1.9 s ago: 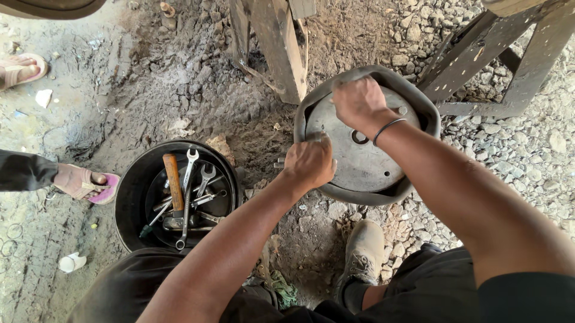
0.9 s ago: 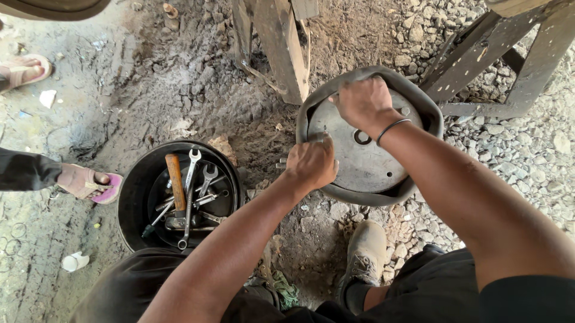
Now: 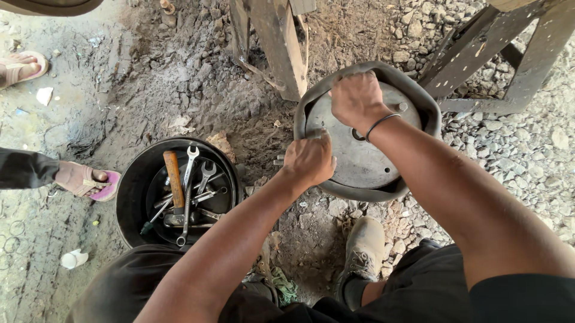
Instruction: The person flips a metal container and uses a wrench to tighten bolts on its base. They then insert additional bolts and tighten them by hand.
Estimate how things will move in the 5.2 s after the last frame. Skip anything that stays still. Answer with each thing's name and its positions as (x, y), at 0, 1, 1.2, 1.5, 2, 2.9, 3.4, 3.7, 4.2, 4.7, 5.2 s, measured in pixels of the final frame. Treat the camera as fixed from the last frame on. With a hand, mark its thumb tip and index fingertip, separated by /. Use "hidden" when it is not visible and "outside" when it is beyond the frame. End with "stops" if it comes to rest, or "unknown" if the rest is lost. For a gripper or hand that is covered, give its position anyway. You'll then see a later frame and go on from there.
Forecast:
left hand: (331, 158)/(319, 143) (332, 157)/(320, 146) (327, 157)/(320, 142) (325, 159)/(316, 153) (331, 156)/(321, 137) (329, 156)/(319, 136) (327, 155)/(317, 143) (325, 157)/(319, 146) (328, 153)/(319, 144) (330, 153)/(323, 132) (309, 145)/(312, 136)
right hand: (334, 94)/(344, 93) (330, 94)/(344, 81) (338, 94)/(348, 91) (332, 92)/(344, 94) (335, 93)/(347, 87) (340, 94)/(346, 94) (329, 92)/(352, 98) (328, 87)/(340, 77) (330, 92)/(347, 88) (334, 90)/(346, 80) (334, 92)/(359, 95)

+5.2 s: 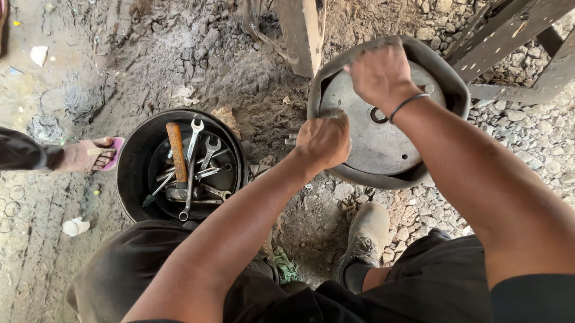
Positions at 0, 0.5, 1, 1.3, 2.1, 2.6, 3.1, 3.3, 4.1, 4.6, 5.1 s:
left hand: (320, 128)/(323, 119) (321, 138)/(321, 122) (334, 143)/(323, 136) (320, 139)/(320, 128) (341, 140)/(332, 132) (342, 139)/(331, 122) (319, 136)/(319, 119) (341, 138)/(332, 129) (315, 139)/(314, 130) (334, 140)/(329, 130) (316, 133)/(314, 122)
right hand: (349, 72)/(376, 77) (346, 69)/(366, 71) (347, 75)/(368, 77) (351, 73)/(369, 72) (345, 74)/(362, 59) (357, 72)/(364, 63) (349, 74)/(366, 71) (348, 73)/(360, 61) (345, 71)/(361, 55) (359, 68)/(368, 62) (346, 72)/(369, 77)

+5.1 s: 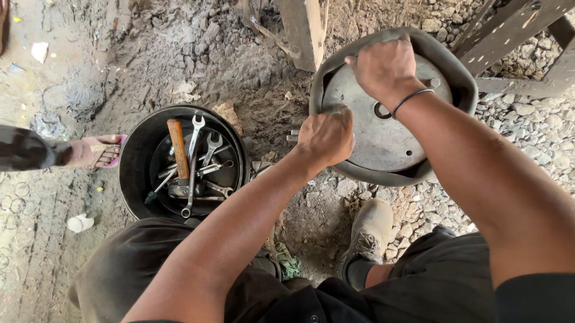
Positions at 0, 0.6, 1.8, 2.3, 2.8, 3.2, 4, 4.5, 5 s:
left hand: (319, 129)/(317, 117) (345, 134)/(338, 117) (345, 135)/(339, 117) (346, 136)/(339, 114) (346, 134)/(341, 111) (347, 131)/(339, 114) (345, 133)/(336, 120) (348, 134)/(340, 112) (348, 129)/(341, 114)
right hand: (351, 66)/(375, 70) (358, 65)/(360, 51) (351, 71)/(366, 56) (358, 61)/(365, 51) (357, 66)/(367, 58) (354, 67)/(369, 64) (356, 61)/(365, 48) (363, 66)/(366, 60) (348, 63)/(372, 77)

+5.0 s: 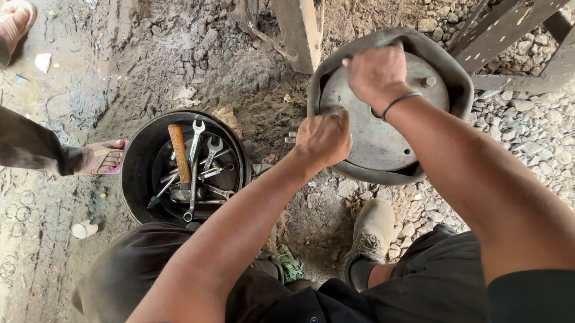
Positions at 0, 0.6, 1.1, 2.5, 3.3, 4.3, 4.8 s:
left hand: (345, 129)/(337, 115) (339, 135)/(331, 119) (341, 138)/(333, 129) (345, 130)/(336, 116) (342, 135)/(338, 111) (346, 132)/(337, 121) (345, 134)/(338, 114)
right hand: (344, 64)/(368, 78) (347, 68)/(367, 73) (354, 67)/(360, 52) (353, 70)/(365, 67) (349, 68)/(365, 72) (353, 65)/(363, 58) (356, 68)/(365, 60)

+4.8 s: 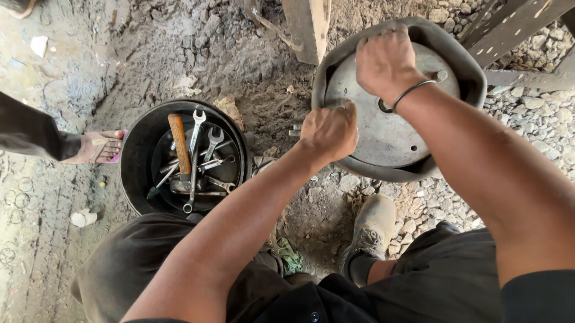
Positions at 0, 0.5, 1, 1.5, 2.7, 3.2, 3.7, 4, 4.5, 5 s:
right hand: (363, 58)/(373, 50) (357, 60)/(370, 51) (354, 59)/(369, 42) (361, 54)/(371, 43) (349, 62)/(378, 68) (362, 55)/(370, 42) (354, 53)/(372, 46) (361, 56)/(370, 41) (354, 55)/(373, 64) (356, 60)/(373, 61)

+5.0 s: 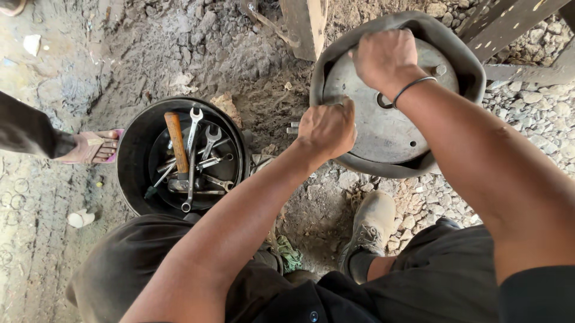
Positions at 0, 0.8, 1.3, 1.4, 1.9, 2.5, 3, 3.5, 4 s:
long steel bolt: (295, 125) (381, 66) (361, 82) (356, 86) (349, 99) (349, 105) (355, 117) (353, 113) (355, 119)
long steel bolt: (292, 131) (371, 112) (423, 124) (425, 129) (433, 132) (429, 130) (432, 135) stops
hex-head steel bolt: (354, 55) (368, 58) (382, 60) stops
left hand: (346, 122)/(341, 98) (373, 52)/(376, 66) (369, 87)/(364, 82) (367, 91)/(360, 84) (354, 106)/(351, 98) (346, 107)/(354, 100) (369, 104)/(372, 93) (358, 104)/(362, 103) (370, 103)/(371, 90)
right hand: (354, 57)/(371, 58) (368, 95)/(384, 67) (425, 116)/(429, 107) (427, 125)/(429, 114) (437, 128)/(433, 118) (435, 128)/(427, 117) (439, 133)/(446, 129) (446, 130)/(445, 121) (434, 135)/(453, 122)

